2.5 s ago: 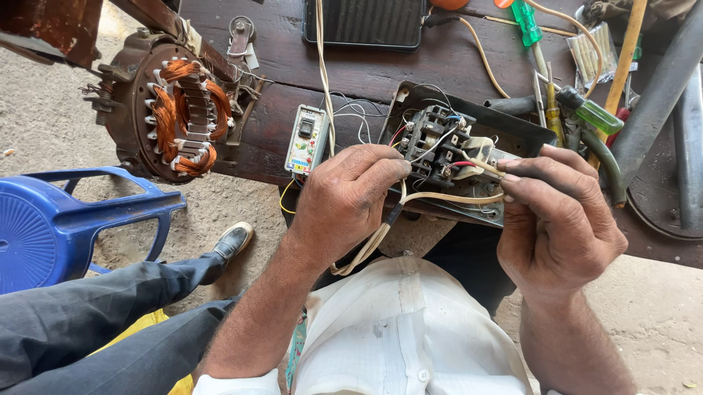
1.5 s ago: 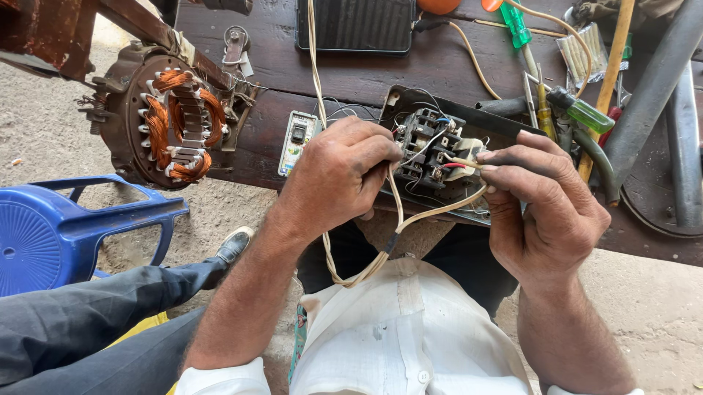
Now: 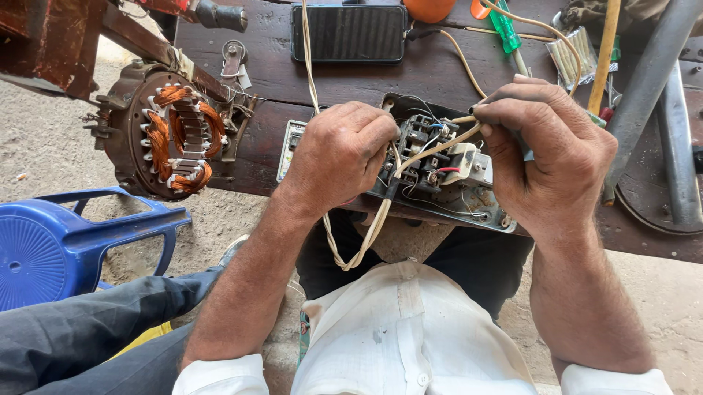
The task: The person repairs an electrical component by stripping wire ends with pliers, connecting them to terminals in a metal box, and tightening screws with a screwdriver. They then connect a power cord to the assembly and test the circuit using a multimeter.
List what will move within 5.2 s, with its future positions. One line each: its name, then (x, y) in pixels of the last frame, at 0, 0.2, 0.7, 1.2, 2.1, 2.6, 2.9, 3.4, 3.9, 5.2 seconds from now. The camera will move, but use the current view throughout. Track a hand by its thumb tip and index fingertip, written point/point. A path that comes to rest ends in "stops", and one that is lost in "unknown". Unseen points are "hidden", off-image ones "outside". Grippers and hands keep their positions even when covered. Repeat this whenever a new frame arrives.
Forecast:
cream twisted two-core wire with black tape: (391, 190) (387, 188) (374, 181) (356, 181) (355, 181) (356, 182) (373, 180) (373, 183) stops
left hand: (388, 136)/(391, 135) (389, 139)/(391, 134) (388, 137)/(389, 130) (385, 136)/(389, 133) (383, 141)/(391, 131) (384, 150)/(413, 127) (387, 139)/(410, 122) (393, 139)/(394, 133) (392, 140)/(394, 133) (394, 142)/(404, 131)
right hand: (483, 112)/(486, 119) (478, 117)/(482, 122) (470, 142)/(476, 136) (447, 161)/(451, 150) (443, 154)/(447, 145) (447, 155)/(448, 146) (463, 138)/(468, 136) (449, 105)/(451, 101) (443, 104)/(444, 105) (438, 98)/(437, 93)

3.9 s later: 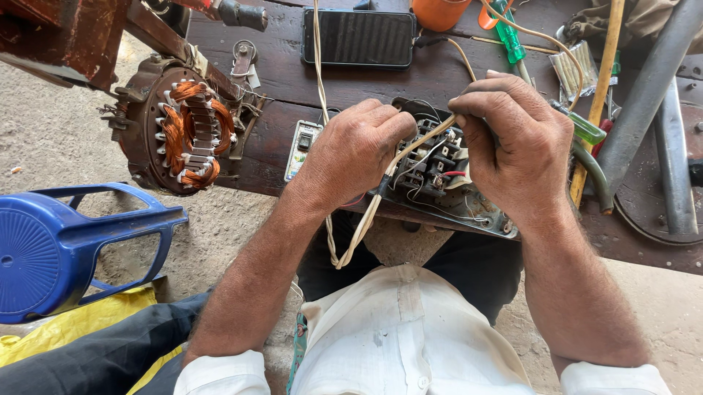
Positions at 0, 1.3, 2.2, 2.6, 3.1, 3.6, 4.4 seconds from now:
left hand: (404, 142)/(406, 136) (405, 145)/(416, 134) (408, 149)/(420, 143) (406, 150)/(418, 144) (407, 151)/(419, 141) (401, 152)/(416, 142) (396, 144)/(417, 131)

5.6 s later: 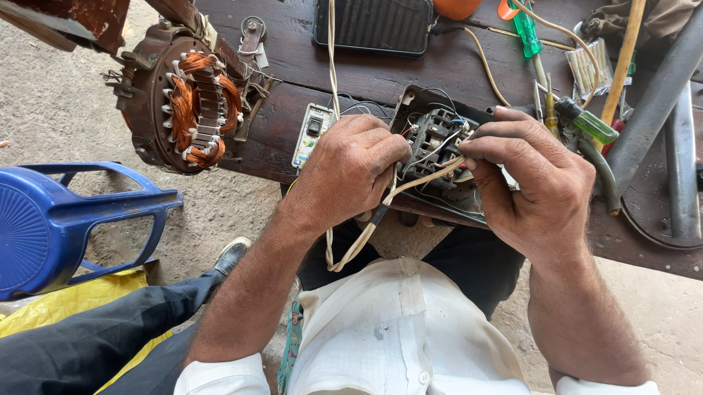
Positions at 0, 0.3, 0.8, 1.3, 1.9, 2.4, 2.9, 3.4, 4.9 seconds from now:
left hand: (403, 161)/(403, 159) (400, 159)/(402, 157) (403, 156)/(407, 155) (401, 155)/(411, 152) (401, 149)/(413, 140) stops

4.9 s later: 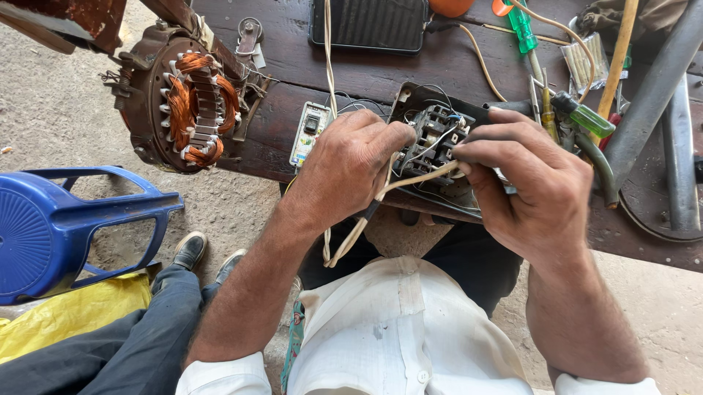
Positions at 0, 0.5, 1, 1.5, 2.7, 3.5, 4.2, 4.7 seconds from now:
cream twisted two-core wire with black tape: (371, 210) (393, 243) (383, 248) (376, 183) (388, 228) (373, 198) (391, 197) (394, 199)
left hand: (396, 149)/(409, 137) (401, 167)/(397, 164) (391, 242)/(400, 195) (396, 185)/(394, 161) (387, 180)/(404, 147) (380, 163)/(383, 143) (377, 164)/(396, 143) (380, 165)/(399, 144)
right hand: (462, 151)/(460, 151) (497, 209)/(507, 205) (454, 214)/(455, 213) (457, 211)/(471, 205) (430, 140)/(409, 120) (423, 108)/(401, 96) stops

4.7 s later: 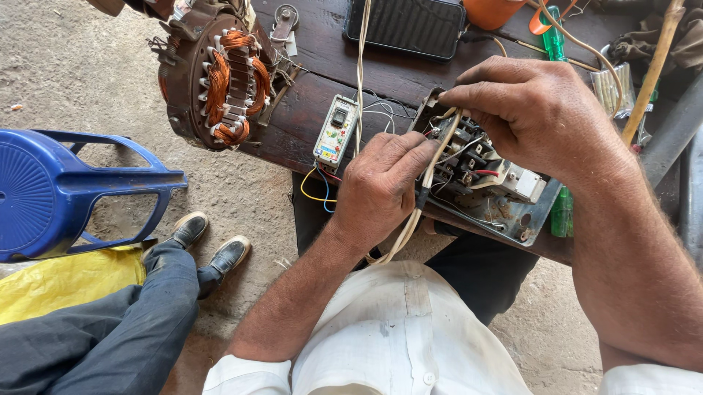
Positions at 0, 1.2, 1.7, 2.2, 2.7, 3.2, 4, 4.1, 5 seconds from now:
cream twisted two-core wire with black tape: (422, 197) (420, 206) (420, 215) (419, 216) (414, 213) (416, 213) (419, 214) (421, 214) (436, 215)
left hand: (409, 163)/(434, 143) (423, 161)/(452, 137) (430, 167)/(448, 138) (432, 168)/(447, 137) (428, 166)/(443, 135) unknown
right hand: (465, 109)/(447, 95) (455, 123)/(451, 109) (450, 126)/(447, 115) (490, 143)/(466, 132) (490, 170)/(461, 140) (476, 189)/(450, 159) (481, 195)/(449, 160) (485, 193)/(450, 159) (380, 140)/(352, 121)

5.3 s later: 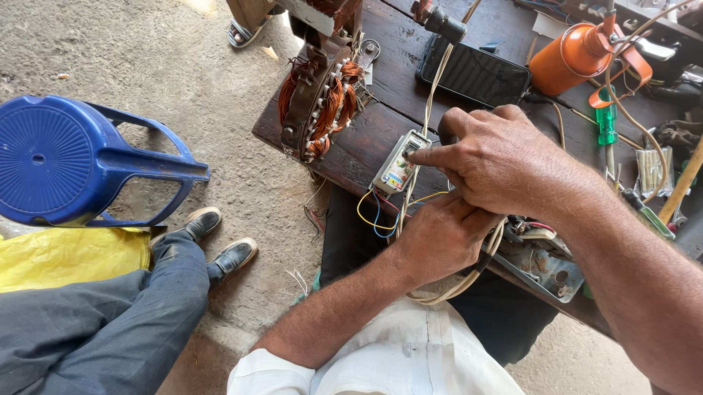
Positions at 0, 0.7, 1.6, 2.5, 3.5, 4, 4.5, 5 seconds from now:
left hand: (486, 224)/(505, 207) (483, 225)/(502, 206) (498, 221)/(522, 199) (497, 222)/(523, 195) (490, 219)/(514, 197) (491, 218)/(512, 195) (497, 221)/(516, 200) (495, 223)/(517, 197)
right hand: (445, 180)/(411, 158) (454, 186)/(411, 163) (579, 194)/(570, 166) (586, 199)/(577, 178) (539, 215)/(521, 188) (531, 223)/(520, 203) (472, 163)/(467, 138) (419, 155)/(427, 130)

